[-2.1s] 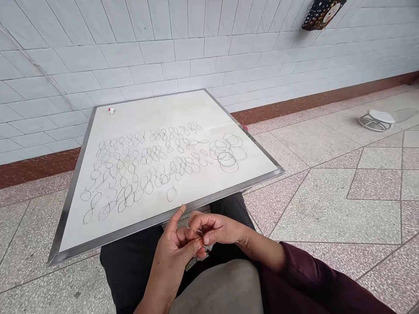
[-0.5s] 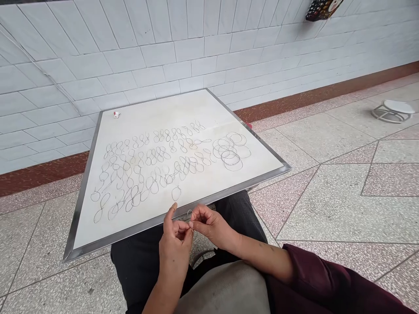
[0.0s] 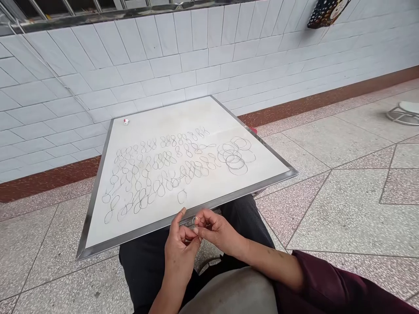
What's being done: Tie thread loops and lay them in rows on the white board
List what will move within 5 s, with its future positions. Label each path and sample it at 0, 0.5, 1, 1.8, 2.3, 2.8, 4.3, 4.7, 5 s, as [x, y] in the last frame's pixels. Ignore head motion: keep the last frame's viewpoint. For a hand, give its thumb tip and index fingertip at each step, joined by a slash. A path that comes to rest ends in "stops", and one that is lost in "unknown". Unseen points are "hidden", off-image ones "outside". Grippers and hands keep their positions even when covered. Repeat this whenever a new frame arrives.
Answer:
small tied thread loop: [195, 224] [194, 224] [192, 229] [171, 205] [171, 202] [174, 209] [185, 213] [185, 218] [185, 218]
left hand: [202, 231]/[184, 210] [201, 232]/[184, 211] [194, 232]/[179, 215] [170, 207]/[164, 194] [170, 205]/[165, 195] [168, 207]/[163, 201] [186, 222]/[181, 206] [191, 224]/[178, 204] [189, 224]/[179, 204]
right hand: [193, 231]/[198, 227] [191, 225]/[198, 224] [195, 217]/[194, 221] [193, 225]/[196, 228] [193, 223]/[194, 224] [178, 211]/[177, 208] [183, 215]/[185, 211] [182, 216]/[187, 214] [183, 215]/[188, 215]

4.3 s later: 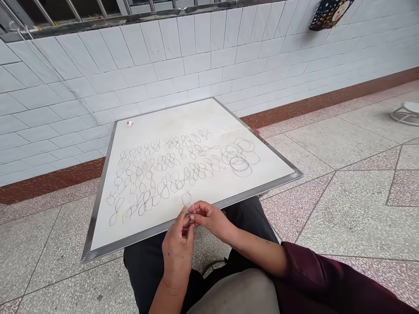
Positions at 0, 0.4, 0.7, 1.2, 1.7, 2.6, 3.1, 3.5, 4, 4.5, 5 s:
small tied thread loop: [191, 215] [191, 220] [191, 220] [193, 221] [193, 219] [190, 219] [192, 217] [191, 221] [185, 221] stops
left hand: [192, 225]/[187, 208] [197, 226]/[183, 206] [195, 227]/[185, 206] [193, 228]/[184, 206] [193, 227]/[182, 206] [190, 221]/[186, 211] [195, 227]/[191, 215] [195, 225]/[187, 212] [189, 226]/[179, 214] [188, 226]/[177, 214] [188, 225]/[175, 210]
right hand: [189, 218]/[191, 213] [189, 218]/[193, 216] [190, 217]/[194, 217] [191, 219]/[193, 217] [192, 220]/[191, 215] [192, 220]/[191, 216] [190, 223]/[189, 220] [189, 223]/[190, 220] [190, 224]/[189, 224] [189, 227]/[191, 229] [189, 228]/[188, 225]

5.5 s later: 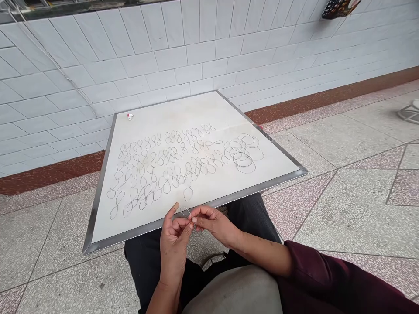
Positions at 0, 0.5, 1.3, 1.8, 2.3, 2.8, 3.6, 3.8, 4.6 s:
small tied thread loop: [187, 215] [189, 219] [187, 219] [183, 220] [183, 222] [186, 223] [182, 219] [179, 220] [186, 217]
right hand: [192, 220]/[191, 220] [192, 218]/[194, 219] [193, 220]/[191, 221] [189, 232]/[193, 230] [190, 235]/[194, 232] [191, 221]/[193, 234] [189, 233]/[193, 234] [191, 227]/[192, 232] [192, 223]/[193, 227]

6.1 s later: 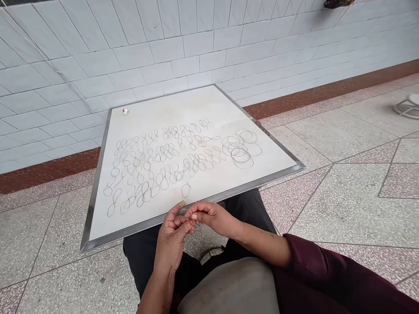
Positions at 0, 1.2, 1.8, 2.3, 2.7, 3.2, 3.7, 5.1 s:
small tied thread loop: [189, 216] [191, 218] [181, 203] [176, 198] [176, 200] [179, 204] [177, 201] [177, 197]
left hand: [192, 219]/[184, 203] [194, 220]/[180, 199] [180, 212]/[170, 201] [175, 206]/[166, 195] [176, 205]/[165, 194] [181, 211]/[179, 199] [178, 210]/[177, 197] [152, 231]/[158, 230]
right hand: [191, 215]/[186, 218] [194, 215]/[191, 217] [179, 199]/[183, 200] [175, 191]/[177, 194] [175, 192]/[177, 194] [191, 190]/[191, 192] [214, 203]/[213, 206] [243, 209]/[239, 213]

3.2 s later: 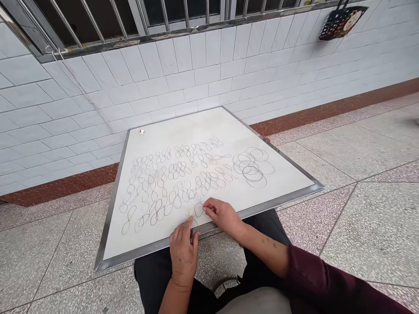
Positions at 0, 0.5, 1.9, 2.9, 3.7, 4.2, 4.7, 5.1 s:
curled thin thread strand: hidden hidden hidden [256, 170] [262, 174] [264, 175] [269, 180] [274, 177]
left hand: [196, 231]/[193, 217] [192, 229]/[191, 215] [167, 251]/[172, 250] unknown
right hand: [205, 208]/[205, 211] [230, 224]/[228, 227] [260, 231]/[256, 236] [271, 183]/[269, 186] [277, 166]/[271, 167] [277, 167]/[271, 168] [278, 171]/[271, 172] [288, 171]/[282, 173]

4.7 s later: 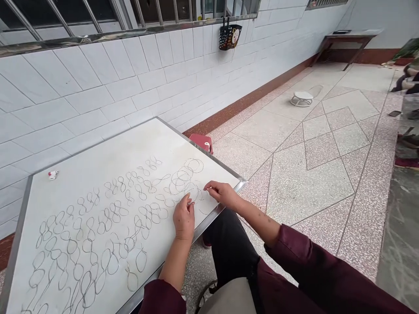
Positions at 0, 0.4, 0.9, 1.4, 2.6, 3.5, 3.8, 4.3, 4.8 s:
curled thin thread strand: [204, 201] [205, 200] [191, 226] [171, 284] outside outside outside outside outside
left hand: [190, 204]/[190, 194] [191, 206]/[191, 190] [179, 239]/[187, 230] [150, 309]/[162, 291] outside outside outside outside/[174, 312] outside/[170, 312]
right hand: [209, 190]/[205, 191] [213, 191]/[211, 192] [201, 220]/[205, 223] [180, 275]/[170, 263] outside outside outside outside outside

